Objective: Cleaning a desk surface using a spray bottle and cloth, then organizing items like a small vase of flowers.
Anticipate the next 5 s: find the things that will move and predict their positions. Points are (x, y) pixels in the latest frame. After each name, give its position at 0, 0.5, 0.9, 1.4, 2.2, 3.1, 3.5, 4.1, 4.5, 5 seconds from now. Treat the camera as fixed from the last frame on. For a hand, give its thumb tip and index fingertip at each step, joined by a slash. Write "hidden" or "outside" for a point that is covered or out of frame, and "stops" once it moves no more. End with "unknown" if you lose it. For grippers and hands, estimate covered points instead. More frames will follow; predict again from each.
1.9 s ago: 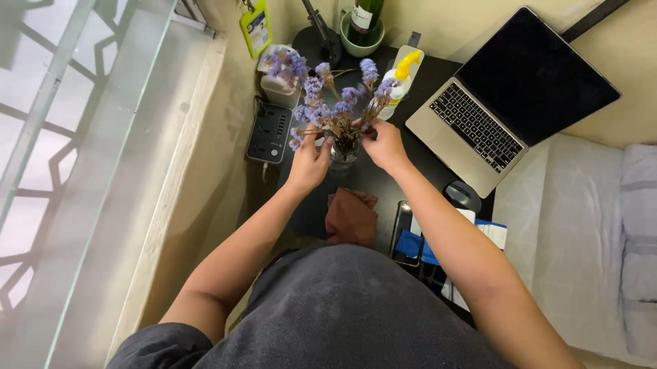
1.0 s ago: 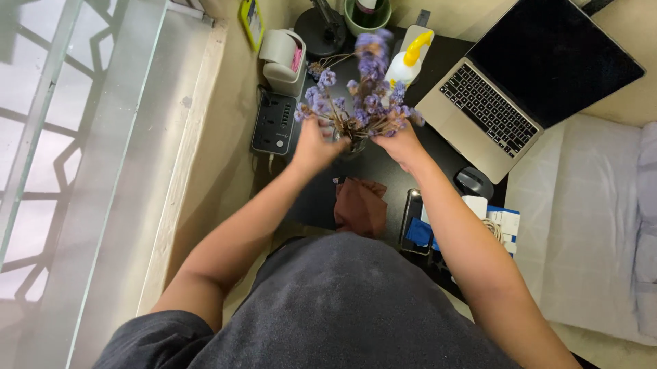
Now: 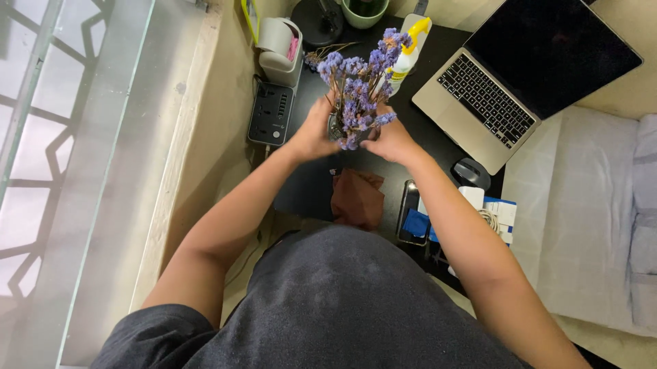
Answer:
bunch of purple dried flowers: (359, 87) (358, 95) (361, 100) (361, 97) (366, 97) (370, 85) stops
single purple flower sprig: (316, 57) (316, 57) (316, 57) (316, 57) (316, 57) (316, 57) (333, 38) (310, 32) (377, 122) (442, 148)
left hand: (347, 141)/(337, 85) (355, 130)/(342, 94) (348, 131)/(348, 109) (349, 140)/(339, 97) (340, 130)/(335, 84) (312, 148)/(303, 132) (335, 61)/(330, 43) (308, 61)/(299, 50) (380, 124)/(376, 102) (347, 145)/(318, 98)
right hand: (360, 140)/(369, 98) (358, 130)/(365, 113) (355, 129)/(360, 114) (352, 133)/(363, 108) (357, 157)/(359, 158) (364, 151)/(363, 147) (392, 142)/(392, 140) (365, 161)/(364, 149) (391, 118)/(393, 89) (412, 141)/(419, 137)

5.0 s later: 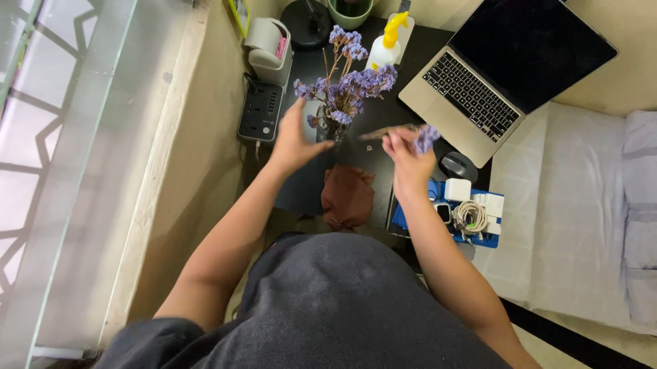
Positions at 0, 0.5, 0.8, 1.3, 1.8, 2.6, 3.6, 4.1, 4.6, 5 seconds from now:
bunch of purple dried flowers: (347, 84) (344, 71) (334, 64) (333, 82) (333, 86) (346, 94) (325, 90) (329, 96) (324, 87) (334, 93)
small glass vase: (331, 127) (331, 127) (331, 127) (331, 127) (331, 127) (331, 127) (331, 127) (331, 127) (319, 131) (317, 126)
single purple flower sprig: (416, 136) (406, 102) (380, 93) (350, 110) hidden hidden hidden hidden hidden hidden
left hand: (330, 142)/(300, 96) (352, 109)/(330, 74) (348, 107)/(329, 73) (313, 125)/(314, 77) (311, 117)/(312, 110) (320, 114)/(320, 106) (311, 108)/(317, 95) (313, 136)/(283, 102) (316, 118)/(310, 97) (320, 138)/(306, 100)
right hand: (393, 136)/(400, 132) (385, 103)/(393, 93) (364, 98)/(368, 88) (342, 115)/(349, 109) (333, 127)/(340, 113) (337, 123)/(344, 111) (318, 124)/(328, 101) (322, 129)/(333, 106) (327, 121)/(334, 108) (373, 154)/(373, 151)

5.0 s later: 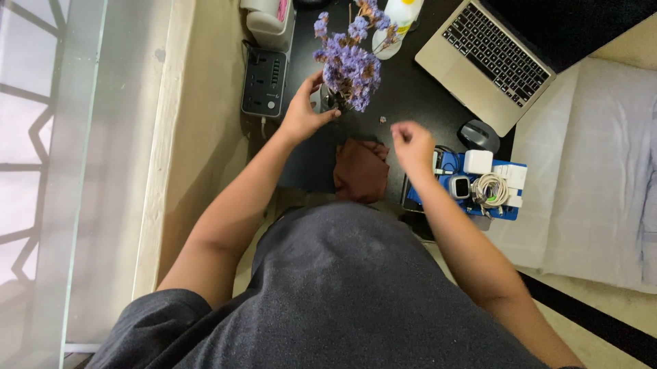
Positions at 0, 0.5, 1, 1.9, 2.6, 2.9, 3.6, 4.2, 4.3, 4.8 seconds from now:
bunch of purple dried flowers: (351, 64) (350, 69) (376, 46) (376, 46) (376, 46) (376, 46) (357, 54) (345, 66) (347, 55) (342, 60)
small glass vase: (332, 100) (333, 106) (343, 76) (343, 76) (343, 76) (343, 76) (341, 94) (340, 102) (338, 93) (338, 100)
brown cloth: (360, 170) (360, 170) (360, 170) (360, 170) (360, 170) (357, 152) (350, 107) (352, 113) (343, 108) (340, 121)
small white swing-lid bin: (269, 14) (269, 14) (269, 14) (255, 4) (267, 11) stops
left hand: (339, 114)/(322, 72) (342, 122)/(314, 79) (312, 81)/(312, 47) (261, 25)/outside (275, 25)/(246, 4) (318, 59)/(297, 17) (352, 76)/(351, 52) (344, 79)/(343, 58) (346, 77)/(345, 55) (345, 93)/(329, 64)
right hand: (395, 130)/(394, 127) (363, 128)/(364, 119) (340, 119)/(341, 116) (272, 20)/(269, 17) (280, 50)/(284, 33) (323, 167)/(322, 141) (355, 98)/(367, 64) (361, 81)/(350, 66) (363, 87)/(366, 62) (359, 95)/(359, 73)

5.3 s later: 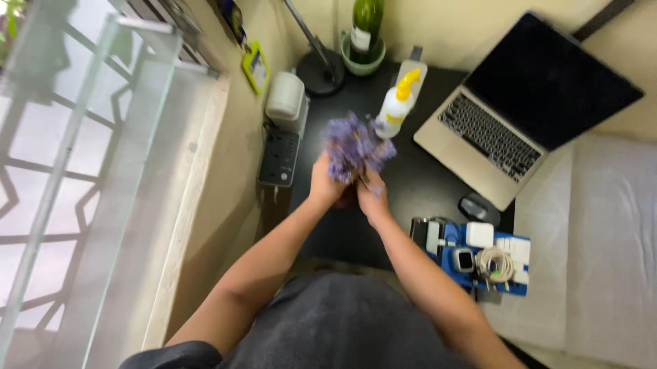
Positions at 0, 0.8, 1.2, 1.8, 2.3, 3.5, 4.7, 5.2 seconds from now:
bunch of purple dried flowers: (356, 147) (352, 155) (347, 158) (348, 154) (346, 147) (353, 100) (373, 98) (340, 116)
small glass vase: (349, 182) hidden hidden hidden hidden (368, 172) (383, 178) (359, 186)
brown cloth: (348, 197) (348, 198) (351, 198) (349, 197) (350, 193) (361, 203) (383, 221) (363, 215)
left hand: (359, 170)/(343, 149) (361, 170)/(337, 148) (353, 175)/(349, 159) (354, 175)/(343, 157) (348, 170)/(336, 151) (372, 160)/(365, 140) (397, 169)/(396, 148) (373, 172)/(359, 152)
right hand: (358, 176)/(358, 164) (359, 176)/(357, 168) (361, 180)/(360, 166) (360, 172)/(355, 163) (362, 164)/(356, 153) (388, 158)/(363, 163) (400, 181)/(365, 181) (371, 190)/(374, 163)

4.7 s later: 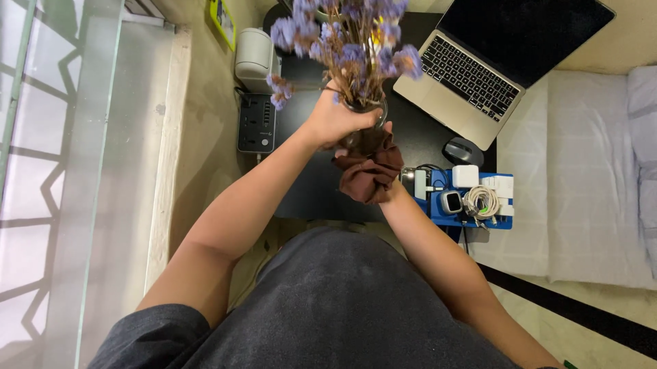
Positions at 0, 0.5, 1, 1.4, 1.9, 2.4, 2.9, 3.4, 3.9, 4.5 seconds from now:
bunch of purple dried flowers: (347, 41) (316, 67) (332, 93) (275, 101) (244, 93) (184, 116) (188, 139) (323, 24) (315, 19) (314, 14)
small glass vase: (366, 128) (343, 141) (343, 155) (310, 144) (284, 127) (246, 147) (262, 169) (354, 115) (323, 65) (322, 68)
brown cloth: (370, 172) (349, 164) (338, 197) (379, 182) (347, 171) (347, 171) (347, 171) (349, 165) (364, 148) (389, 136)
white spray bottle with yellow nozzle: (382, 39) (382, 39) (382, 39) (382, 39) (382, 39) (340, 61) (280, 113) (292, 102) stops
left hand: (379, 114)/(376, 92) (355, 123)/(338, 103) (359, 139)/(348, 123) (320, 140)/(300, 128) (293, 123)/(282, 107) (254, 142)/(246, 129) (261, 170)/(253, 154) (362, 105)/(352, 89) (344, 55)/(316, 43) (363, 86)/(339, 70)
right hand: (384, 131)/(348, 134) (354, 138)/(356, 112) (356, 151)/(338, 162) (396, 152)/(386, 163) (357, 120)/(387, 107) (339, 58)/(352, 16) (267, 116)/(271, 72) (339, 190)/(351, 160) (335, 198)/(350, 156) (487, 111)/(483, 107)

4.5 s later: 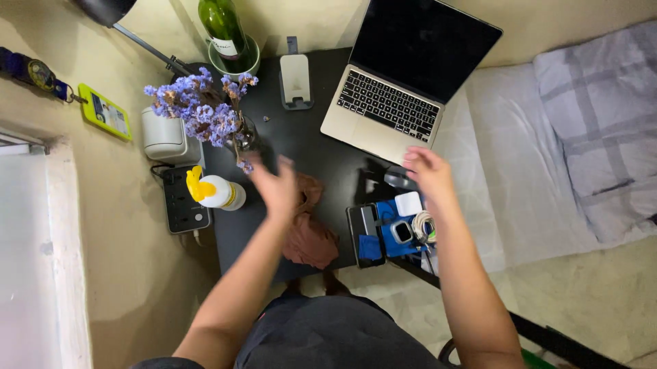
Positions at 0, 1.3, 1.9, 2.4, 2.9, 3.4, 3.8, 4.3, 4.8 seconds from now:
brown cloth: (308, 231) (308, 231) (281, 209) (294, 169) (304, 68) (308, 84) stops
grey phone stand: (296, 79) (318, 108) (244, 239) (240, 243) (246, 244) stops
left hand: (284, 158)/(254, 148) (329, 121)/(292, 97) (257, 244)/(222, 236) (254, 246)/(211, 240) (215, 215)/(186, 214) (143, 150)/(134, 144) (171, 137)/(132, 136) (168, 137)/(144, 139) (179, 145)/(152, 143)
right hand: (411, 156)/(408, 150) (348, 207)/(346, 204) (293, 218)/(283, 209) (313, 160)/(310, 140) (298, 65)/(296, 58) (271, 109)/(270, 110) (261, 188)/(259, 188) (125, 123)/(120, 124) (179, 119)/(187, 116)

